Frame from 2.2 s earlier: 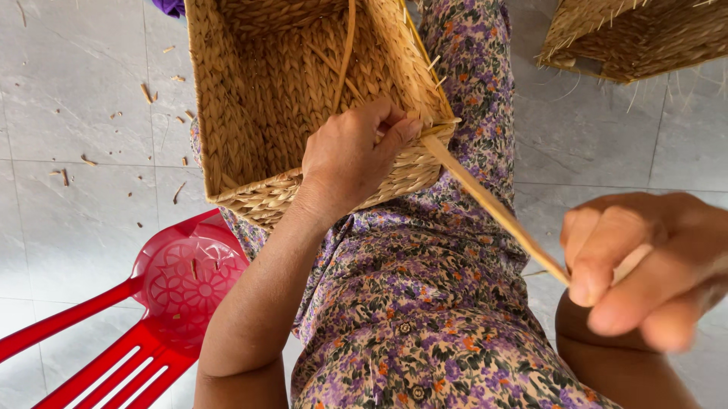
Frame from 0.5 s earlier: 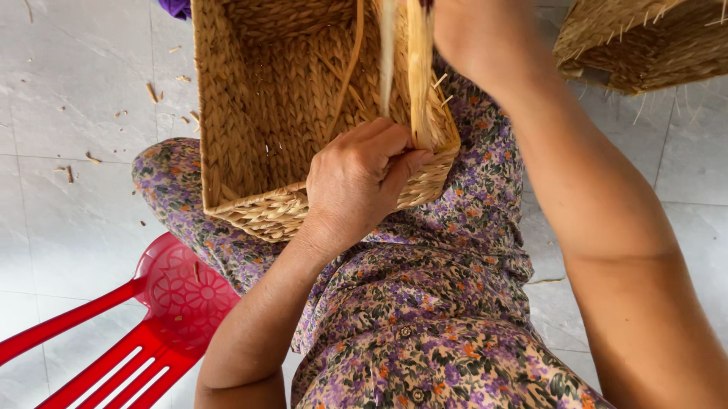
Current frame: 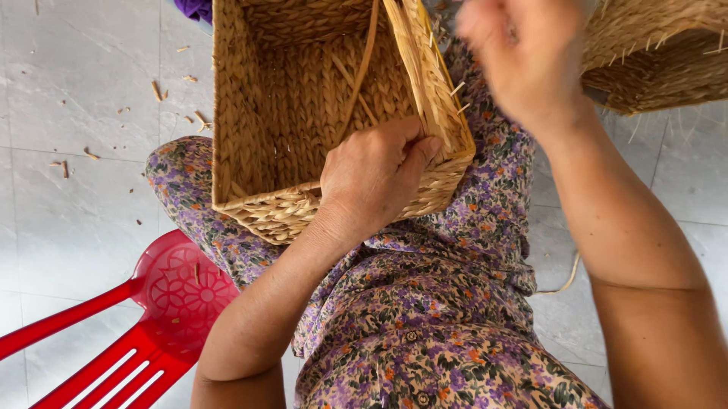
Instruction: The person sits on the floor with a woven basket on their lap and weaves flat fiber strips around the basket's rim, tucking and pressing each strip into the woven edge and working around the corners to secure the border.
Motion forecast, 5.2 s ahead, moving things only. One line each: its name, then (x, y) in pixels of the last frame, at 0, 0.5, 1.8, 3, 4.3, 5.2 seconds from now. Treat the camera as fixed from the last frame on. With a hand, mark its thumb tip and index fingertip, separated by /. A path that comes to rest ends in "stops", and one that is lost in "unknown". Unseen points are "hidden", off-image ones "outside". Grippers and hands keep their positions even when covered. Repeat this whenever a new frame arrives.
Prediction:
rectangular woven basket: (332, 114) (338, 110) (335, 114) (346, 108) (336, 111) (339, 110)
flat tan fiber strip: (414, 68) hidden (449, 117) (565, 256) (470, 93) (490, 196)
left hand: (435, 144)/(416, 149) (450, 169)/(432, 153) (444, 151)/(422, 153) (457, 163)/(457, 147) (457, 166)/(444, 143) (458, 149)/(436, 150)

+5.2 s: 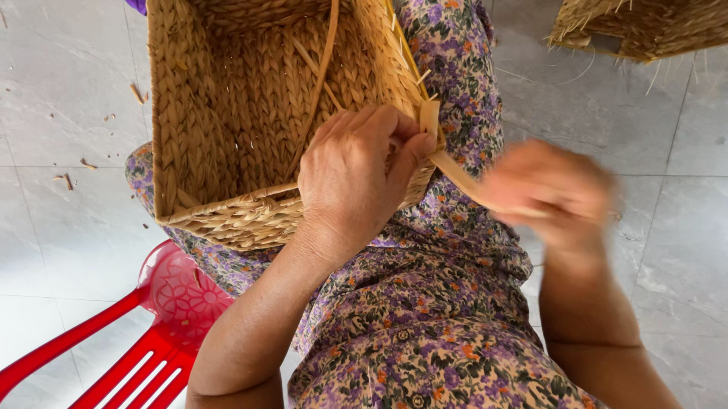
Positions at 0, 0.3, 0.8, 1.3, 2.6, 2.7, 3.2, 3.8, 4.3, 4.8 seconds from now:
rectangular woven basket: (287, 111) (289, 113) (289, 111) (281, 117) (239, 157) (240, 129) (256, 78) (258, 82) (276, 74) (263, 82)
flat tan fiber strip: (469, 185) (465, 223) (555, 181) (506, 63) (302, 186) (278, 164) (239, 134) (177, 120) (183, 123) (185, 137)
left hand: (425, 140)/(402, 143) (430, 139)/(405, 146) (439, 156)/(431, 141) (424, 164)/(418, 150) (197, 305)/(229, 261) (169, 240)/(194, 215) (171, 182)/(170, 169) (211, 171)/(189, 161) (229, 171)/(197, 163) (224, 177)/(185, 186)
right hand: (491, 194)/(500, 193) (519, 183)/(519, 166) (585, 189)/(545, 193) (536, 34)/(521, 21) (360, 58)/(353, 48) (343, 68)/(342, 57) (282, 97)/(273, 87) (160, 105)/(151, 102) (189, 138)/(185, 133) (201, 157)/(193, 150)

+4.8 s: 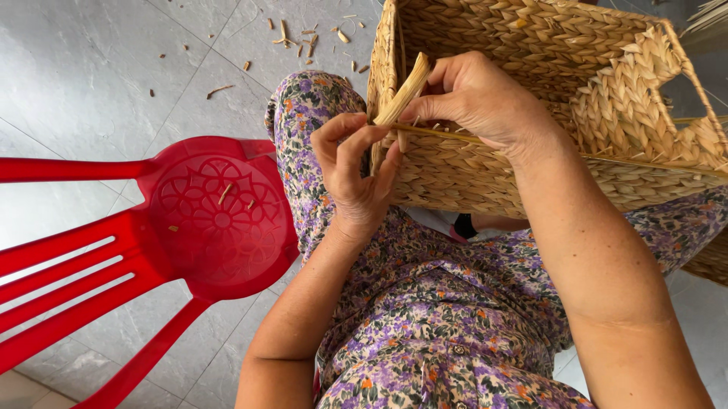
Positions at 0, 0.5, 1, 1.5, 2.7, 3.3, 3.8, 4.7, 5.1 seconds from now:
flat tan fiber strip: (406, 89) (408, 110) (392, 137) (423, 185) (414, 82) (407, 97) (413, 104) (425, 153) (444, 184)
left hand: (395, 142)/(374, 129) (378, 159)/(363, 135) (374, 125)/(373, 118) (392, 142)/(394, 115) (416, 132)/(402, 118) (406, 132)/(392, 114) (410, 138)/(404, 110) (404, 104)/(394, 107) (399, 138)/(411, 115)
right hand: (405, 115)/(394, 102) (458, 96)/(459, 58) (375, 194)/(380, 187) (442, 254)/(444, 249) (437, 58)/(433, 49) (431, 71)/(425, 70) (433, 80)/(425, 65) (429, 206)/(441, 201) (464, 239)/(473, 236)

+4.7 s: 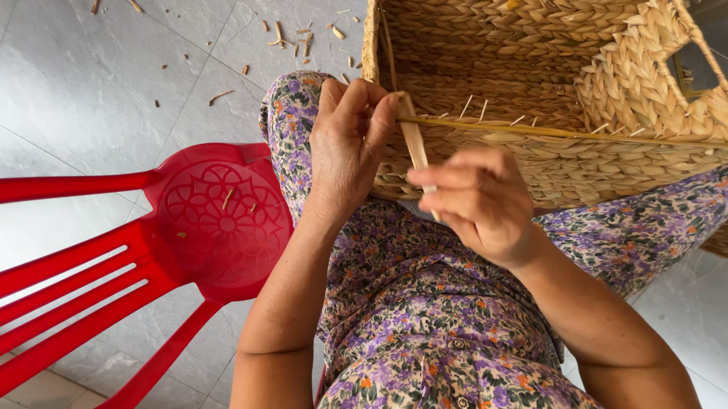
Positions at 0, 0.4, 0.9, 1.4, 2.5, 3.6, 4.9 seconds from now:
flat tan fiber strip: (415, 148) (436, 178) (426, 88) (420, 61) (404, 96) (414, 146) (416, 81)
left hand: (391, 99)/(382, 102) (387, 134)/(396, 110) (400, 130)/(398, 117) (398, 130)/(395, 113) (399, 125)/(391, 115) (405, 108)/(390, 99) (410, 121)/(410, 120)
right hand: (422, 201)/(433, 196) (461, 233)/(469, 229) (470, 39)/(478, 42) (435, 8)/(433, 6) (411, 113)/(402, 108) (412, 176)/(400, 165) (433, 50)/(429, 40)

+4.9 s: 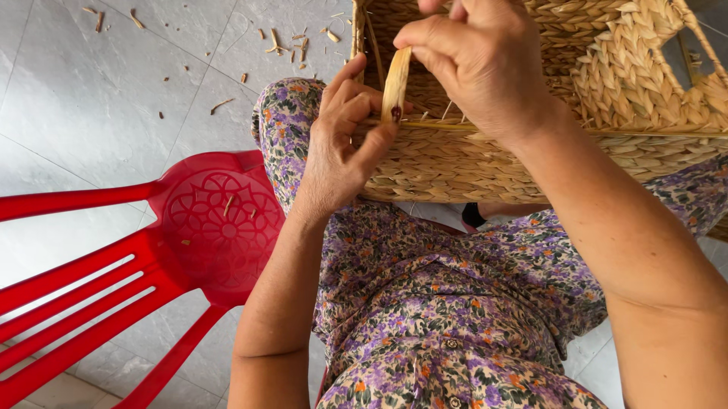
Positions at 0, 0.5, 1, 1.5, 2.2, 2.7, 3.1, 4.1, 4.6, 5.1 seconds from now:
rectangular woven basket: (529, 89) (531, 91) (527, 96) (527, 98) (545, 99) (540, 99) (529, 87) (534, 83) (535, 95) (537, 88)
flat tan fiber strip: (397, 80) (396, 91) (393, 95) (398, 119) (431, 164) (428, 165) (405, 72) (409, 93) (402, 122) (421, 111)
left hand: (394, 119)/(395, 117) (400, 139)/(383, 122) (389, 137)/(372, 122) (394, 137)/(381, 128) (400, 123)/(388, 119) (395, 141)/(415, 125) (403, 111)/(397, 115) (419, 127)/(393, 116) (398, 138)/(388, 114) (405, 104)/(397, 106)
right hand: (411, 48)/(406, 38) (410, 77)/(408, 69) (405, 84)/(408, 77) (416, 113)/(408, 97) (441, 193)/(455, 190) (435, 155)/(440, 161) (418, 43)/(405, 30) (419, 82)/(419, 74) (426, 111)/(422, 104) (425, 138)/(430, 134)

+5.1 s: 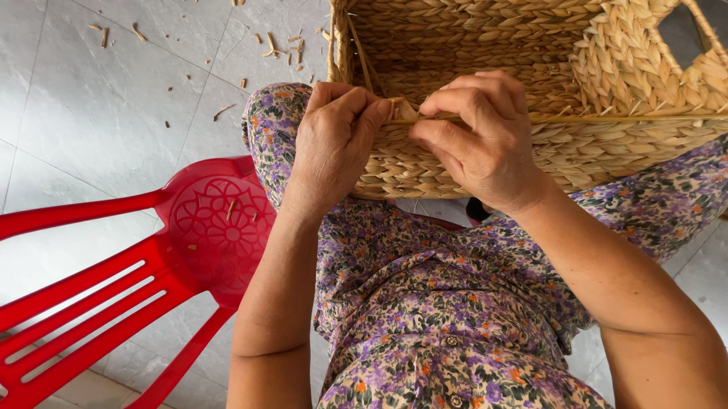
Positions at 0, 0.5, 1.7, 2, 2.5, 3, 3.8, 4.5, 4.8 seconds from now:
rectangular woven basket: (519, 82) (520, 95) (514, 86) (517, 81) (516, 87) (519, 79) (520, 82) (512, 72) (505, 73)
flat tan fiber strip: (404, 111) (409, 159) (396, 109) (392, 111) (392, 115) (417, 119) (403, 113) (397, 97) (395, 102)
left hand: (388, 105)/(381, 107) (380, 143)/(401, 129) (401, 126)/(389, 107) (400, 130)/(381, 105) (395, 140)/(369, 102) (402, 107)/(391, 103) (398, 120)/(408, 109) (392, 104)/(393, 103) (382, 108)/(384, 111)
right hand: (410, 137)/(413, 134) (408, 198)/(412, 202) (404, 93)/(407, 91) (394, 103)/(389, 99) (402, 111)/(398, 101) (432, 129)/(435, 116) (401, 116)/(418, 113) (394, 121)/(406, 114) (417, 129)/(420, 114)

